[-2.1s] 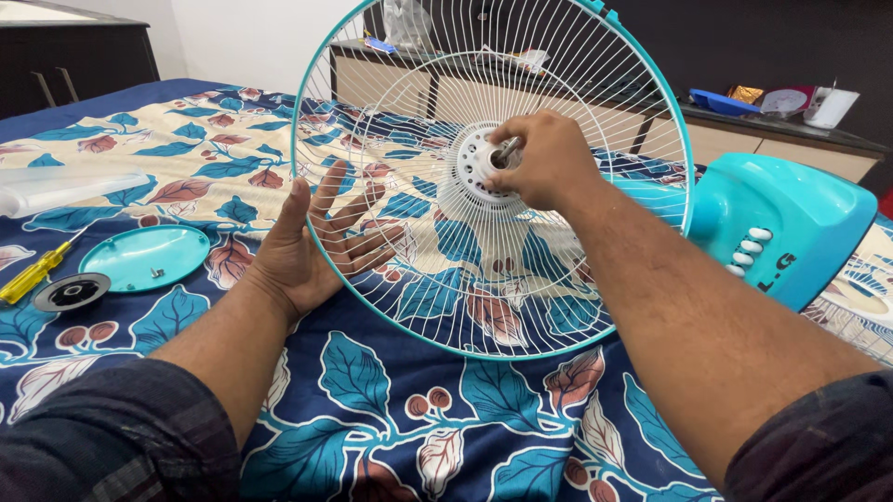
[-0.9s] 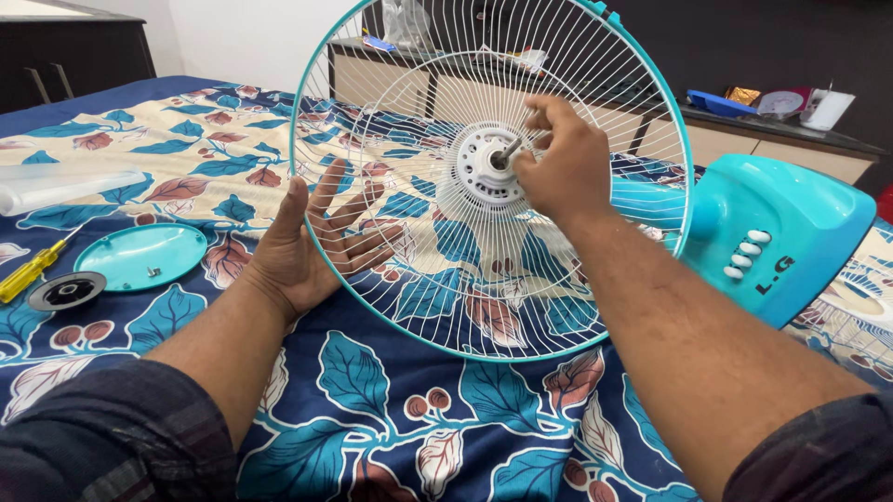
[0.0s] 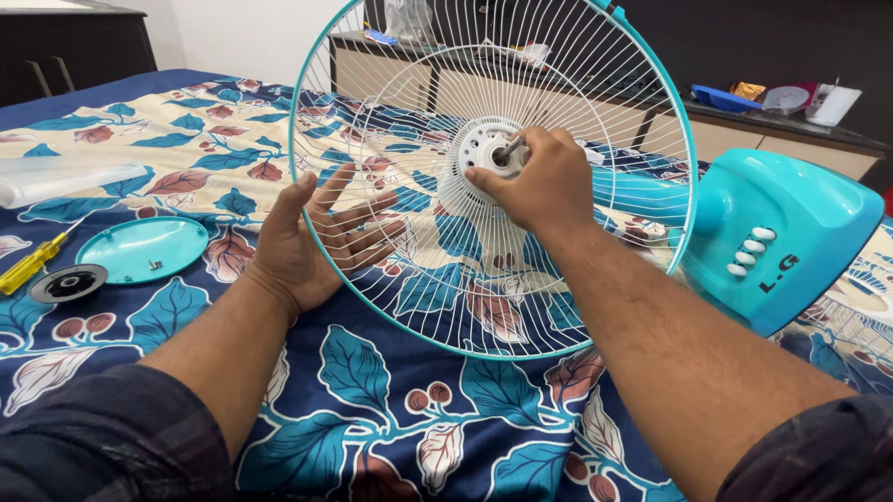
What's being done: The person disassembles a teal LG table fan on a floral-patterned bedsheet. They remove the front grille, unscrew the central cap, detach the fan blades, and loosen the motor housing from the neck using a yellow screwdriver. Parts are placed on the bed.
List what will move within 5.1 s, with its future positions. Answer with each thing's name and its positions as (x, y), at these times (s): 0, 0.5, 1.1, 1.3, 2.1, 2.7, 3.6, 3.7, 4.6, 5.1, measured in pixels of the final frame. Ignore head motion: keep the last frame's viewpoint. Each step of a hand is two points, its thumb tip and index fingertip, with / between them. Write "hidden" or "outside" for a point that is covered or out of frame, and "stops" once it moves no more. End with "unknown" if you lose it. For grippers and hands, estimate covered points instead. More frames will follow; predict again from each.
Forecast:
left hand: (308, 174)/(353, 164) (323, 184)/(364, 158) (327, 180)/(368, 156) (327, 186)/(368, 158) stops
right hand: (475, 179)/(519, 147) (498, 165)/(516, 119) (471, 158)/(508, 143) (473, 154)/(505, 141) (486, 173)/(513, 140) (496, 180)/(511, 138) (485, 178)/(503, 124) (495, 179)/(503, 115) (496, 173)/(501, 137) (472, 161)/(517, 157)

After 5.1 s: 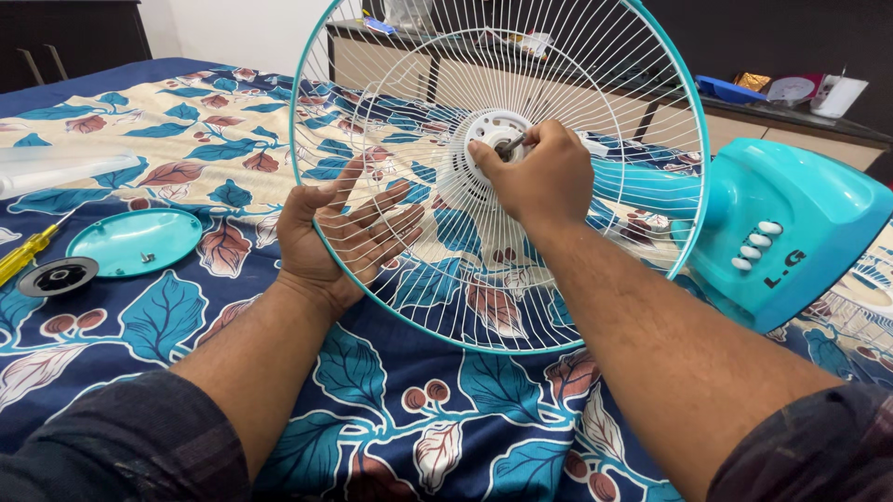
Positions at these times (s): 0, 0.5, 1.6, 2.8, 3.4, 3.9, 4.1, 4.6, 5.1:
teal-rimmed wire fan grille: (498, 149) (496, 146) (499, 148) (520, 157) (371, 76) (294, 109) (299, 130) (282, 137) (302, 158)
white plastic locking nut: (507, 149) (508, 150) (594, 136) hidden (861, 310) (889, 328) outside outside (518, 243)
teal table fan body with white motor: (748, 206) (748, 206) (748, 206) (736, 208) (723, 202) (739, 194) (742, 195) (715, 193) (715, 193)
left hand: (330, 182)/(364, 155) (329, 182)/(362, 155) (326, 180)/(361, 156) (316, 184)/(363, 157) (177, 170)/(241, 155) (211, 119)/(252, 111) (231, 125)/(257, 134) (237, 123)/(236, 128) (450, 207)/(457, 212)
right hand: (478, 153)/(524, 150) (530, 149)/(533, 125) (592, 136)/(585, 117) (764, 258)/(835, 273) (768, 281)/(854, 297) (784, 302)/(865, 311) (800, 285)/(889, 294) outside (511, 272)/(519, 205)

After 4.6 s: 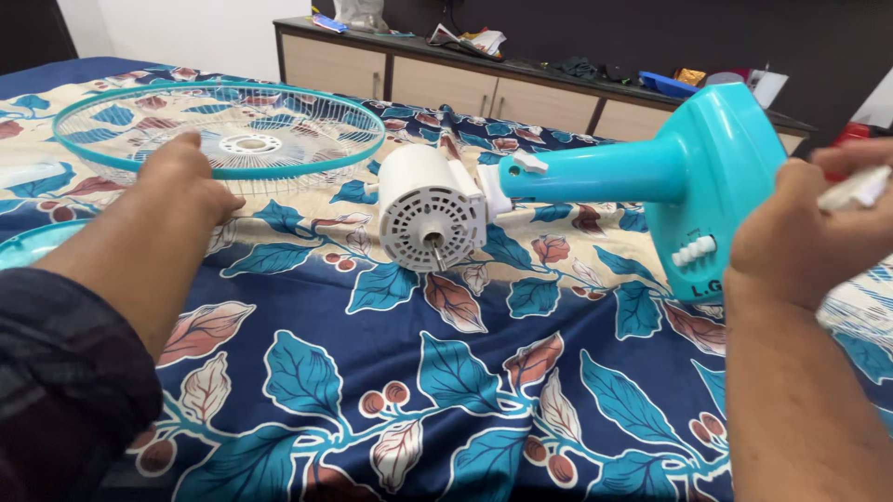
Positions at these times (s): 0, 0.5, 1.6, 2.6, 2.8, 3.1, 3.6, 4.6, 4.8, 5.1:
teal-rimmed wire fan grille: (226, 134) (241, 153) stops
white plastic locking nut: (855, 190) (451, 228) (250, 148) (278, 165) stops
yellow screwdriver: outside outside outside outside outside outside (6, 239) (427, 252) (437, 238) (531, 218)
left hand: (178, 120)/(180, 126) (391, 196)/(400, 202) (266, 161)/(256, 150) (393, 291)/(380, 269) (391, 289)/(378, 268) (381, 274)/(371, 258) (0, 249)/outside (433, 263)/(421, 249) (444, 241)/(426, 242) (439, 236)/(445, 254)
right hand: (793, 188)/(817, 171) (453, 257)/(456, 192) (442, 274)/(447, 270) (428, 311)/(436, 300) (432, 315)/(440, 300) (433, 311)/(442, 299) (432, 316)/(440, 306) (419, 292)/(441, 283) (444, 272)/(452, 269) (518, 229)/(500, 239)

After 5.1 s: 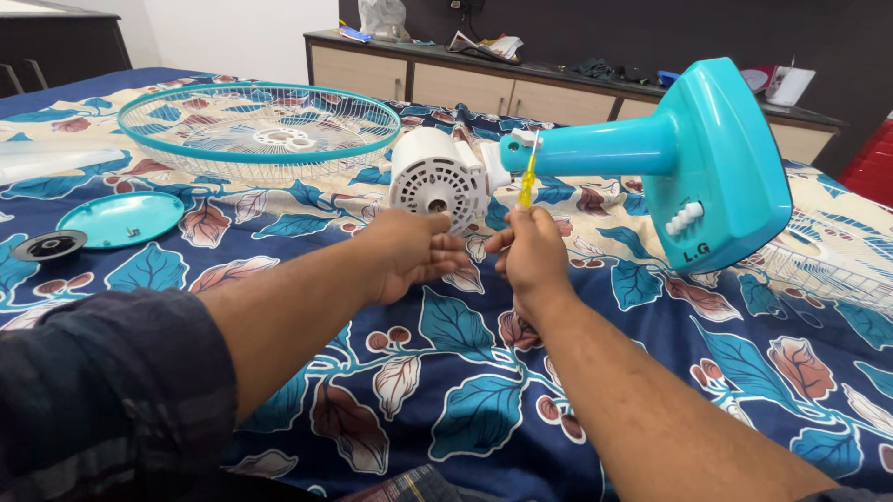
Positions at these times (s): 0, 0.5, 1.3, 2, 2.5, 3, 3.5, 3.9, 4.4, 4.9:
yellow screwdriver: (527, 187) (498, 190) (463, 219) (450, 236) (448, 235) (449, 230) stops
left hand: (445, 212)/(450, 229) (435, 198)/(437, 210) (464, 264)/(455, 225) (462, 268)/(452, 236) (462, 266)/(449, 233) (457, 248)/(437, 223) (424, 204)/(429, 221) (429, 194)/(433, 209) (438, 199)/(438, 214) (438, 198)/(435, 212)
right hand: (519, 205)/(502, 216) (496, 211)/(482, 222) (463, 229)/(452, 233) (460, 235)/(447, 238) (460, 234)/(439, 241) (455, 224)/(437, 237) (462, 219)/(440, 230) stops

